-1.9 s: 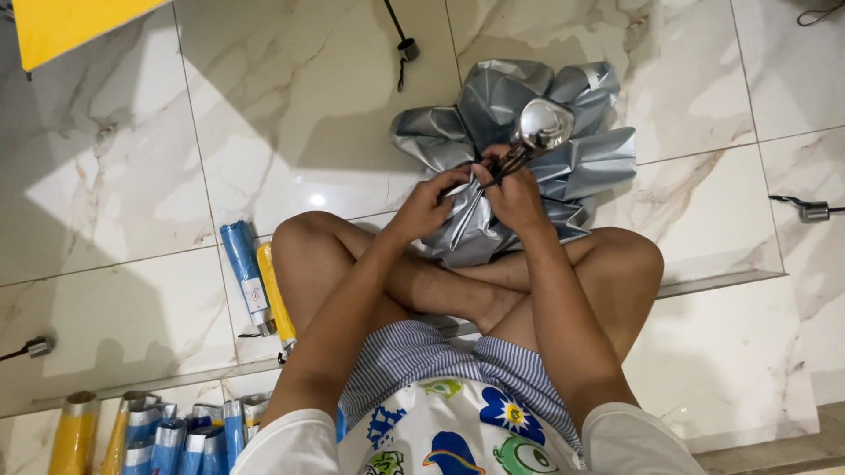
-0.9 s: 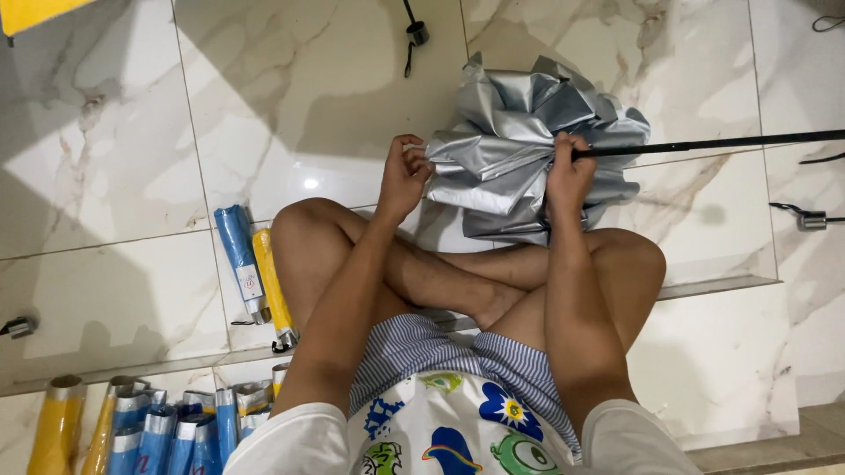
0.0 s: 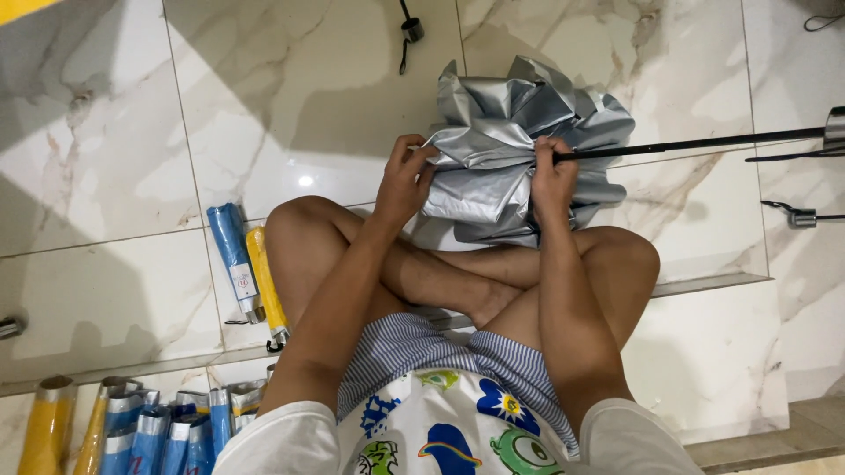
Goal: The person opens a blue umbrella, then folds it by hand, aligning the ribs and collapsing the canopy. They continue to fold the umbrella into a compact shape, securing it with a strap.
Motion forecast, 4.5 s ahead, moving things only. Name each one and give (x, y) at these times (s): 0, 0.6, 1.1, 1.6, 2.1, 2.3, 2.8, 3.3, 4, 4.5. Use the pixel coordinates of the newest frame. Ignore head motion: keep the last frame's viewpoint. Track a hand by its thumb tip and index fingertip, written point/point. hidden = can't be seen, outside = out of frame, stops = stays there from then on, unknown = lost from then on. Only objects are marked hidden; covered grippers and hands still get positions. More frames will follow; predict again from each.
left hand: (428, 165)/(437, 154) (441, 169)/(438, 153) (422, 165)/(431, 162) (448, 179)/(457, 175) (456, 188)/(455, 189) (455, 188)/(456, 190) (451, 184)/(458, 187) (445, 185)/(450, 189) (449, 195)/(450, 195) (454, 208)/(455, 213)
right hand: (544, 140)/(536, 152) (539, 142)/(532, 152) (533, 137)/(524, 151) (532, 139)/(526, 153) (527, 140)/(525, 152) (527, 139)/(525, 151) (524, 140)/(522, 154) (517, 140)/(516, 151) stops

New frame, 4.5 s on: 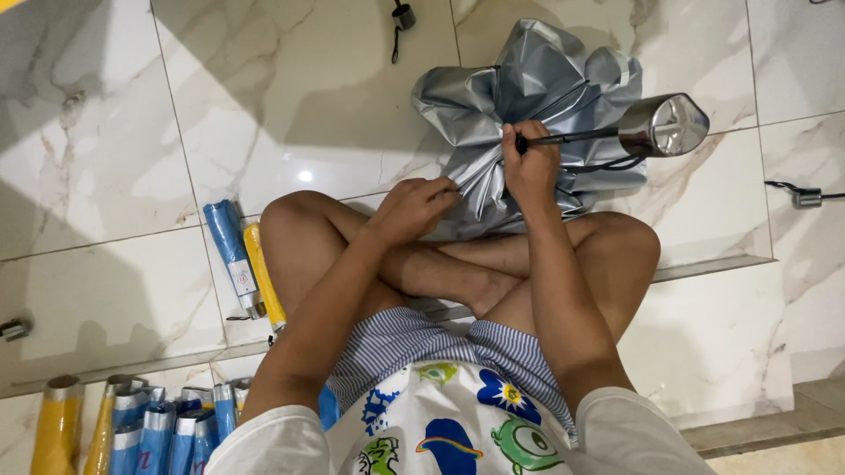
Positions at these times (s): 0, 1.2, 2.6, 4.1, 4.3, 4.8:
left hand: (449, 197)/(449, 201) (451, 196)/(445, 194) (443, 169)/(462, 156) (444, 158)/(461, 145) (443, 159)/(450, 147) (441, 142)/(426, 142)
right hand: (510, 126)/(510, 138) (510, 127)/(511, 140) (484, 139)/(490, 148) (513, 133)/(513, 150) (504, 137)/(505, 153) (488, 146)/(493, 160)

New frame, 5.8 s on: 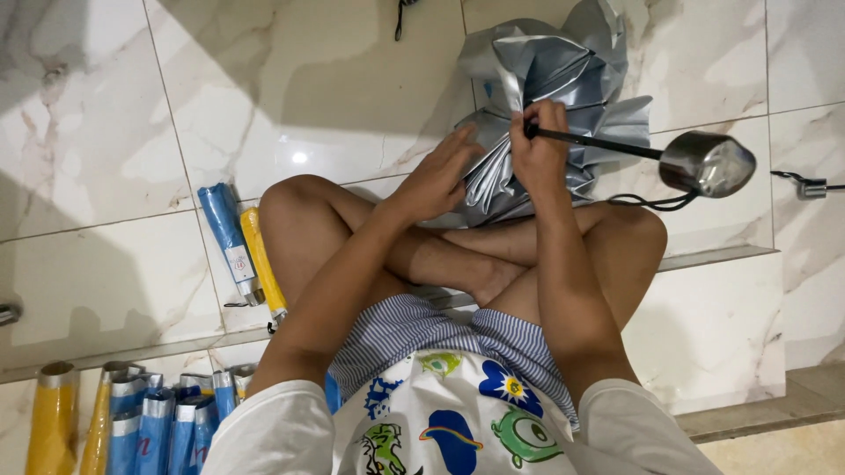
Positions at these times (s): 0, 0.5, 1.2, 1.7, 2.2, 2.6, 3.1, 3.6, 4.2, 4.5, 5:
silver and blue folding umbrella: (544, 112) (548, 112) (542, 115) (534, 108) (506, 104) (517, 107) (518, 111) (520, 112) (518, 112) (518, 111) (511, 109)
left hand: (461, 183)/(487, 150) (489, 203)/(482, 201) (489, 196)/(488, 191) (499, 199)/(482, 198) (443, 138)/(442, 142) (434, 154)/(432, 144) (430, 154)/(443, 145) (424, 136)/(431, 133) (439, 137)/(430, 132) (432, 133)/(434, 136) (447, 130)/(438, 136)
right hand: (517, 114)/(526, 118) (535, 109)/(536, 115) (526, 114)/(528, 120) (510, 105)/(513, 112) (492, 125)/(499, 127) (512, 139)/(518, 124) (515, 119)/(526, 124) (517, 124)/(530, 129) (518, 121)/(526, 128) (516, 119)/(527, 128) (504, 126)/(519, 133)

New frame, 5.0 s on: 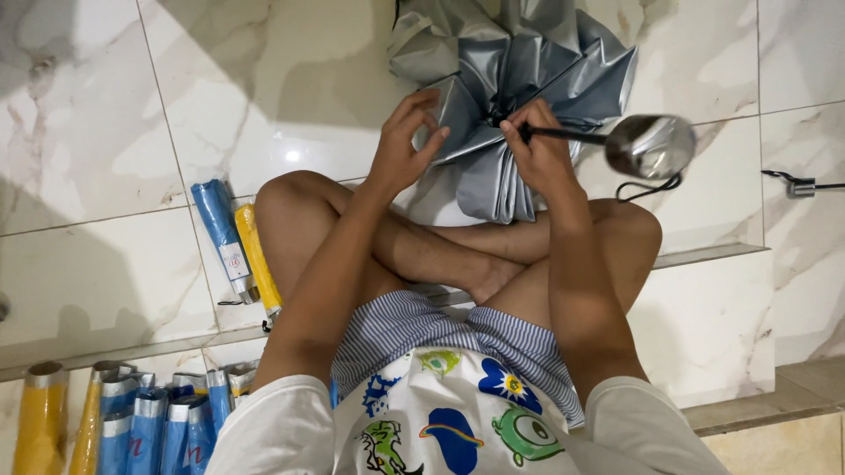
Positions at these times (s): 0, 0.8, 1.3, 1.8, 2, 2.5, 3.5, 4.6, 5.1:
silver and blue folding umbrella: (510, 106) (503, 110) (506, 105) (495, 106) (482, 104) (497, 99) (494, 101) (481, 114) (479, 115)
left hand: (445, 127)/(437, 133) (462, 168)/(482, 142) (467, 183)/(469, 178) (452, 155)/(476, 147) (434, 143)/(456, 122) (397, 124)/(417, 103) (424, 117)/(421, 96) (412, 118)/(423, 112) (457, 171)/(452, 172)
right hand: (502, 123)/(517, 131) (481, 123)/(487, 115) (496, 102)/(506, 110) (484, 107)/(497, 108) (484, 117)/(498, 115) (519, 103)/(528, 101) (507, 109)/(521, 118) (495, 128)/(500, 128) (492, 134)/(497, 137)

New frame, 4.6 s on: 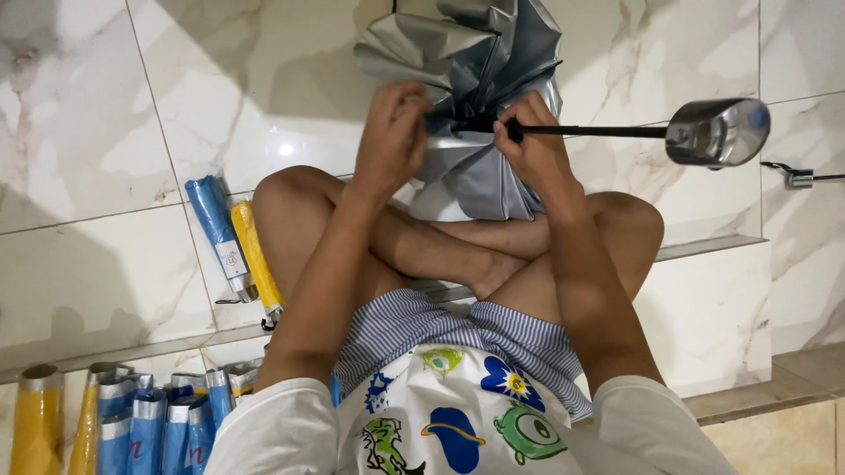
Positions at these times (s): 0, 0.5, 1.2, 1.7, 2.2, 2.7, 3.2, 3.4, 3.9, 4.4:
silver and blue folding umbrella: (486, 108) (481, 108) (484, 112) (491, 114) (503, 112) (497, 105) (478, 110) (477, 114) (497, 111) (489, 107)
left hand: (416, 113)/(427, 107) (459, 165)/(453, 167) (425, 129)/(432, 121) (453, 166)/(482, 136) (443, 178)/(455, 164) (489, 202)/(491, 204) (472, 151)/(465, 156) (424, 130)/(450, 112) (406, 105)/(412, 96) (392, 113)/(417, 115)
right hand: (499, 123)/(504, 123) (496, 128)/(501, 132) (497, 126)/(504, 130) (485, 134)/(496, 112) (506, 115)/(509, 121) (496, 106)/(506, 112) (477, 115)/(488, 114) (487, 124)/(495, 132) (521, 115)/(524, 118) (508, 110)/(515, 112)

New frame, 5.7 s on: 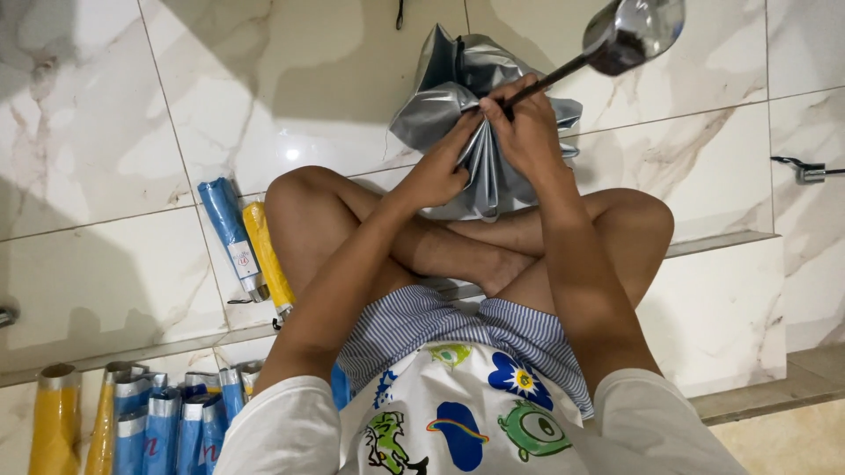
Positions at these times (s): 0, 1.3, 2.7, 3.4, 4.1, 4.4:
left hand: (458, 172)/(481, 111) (469, 134)/(470, 112) (473, 184)/(481, 162) (486, 196)/(480, 162) (471, 159)/(468, 147) (422, 138)/(431, 136)
right hand: (486, 100)/(488, 102) (461, 141)/(479, 107) (479, 101)/(490, 99) (511, 77)/(516, 86) (494, 89)/(501, 96) (500, 89)/(507, 95)

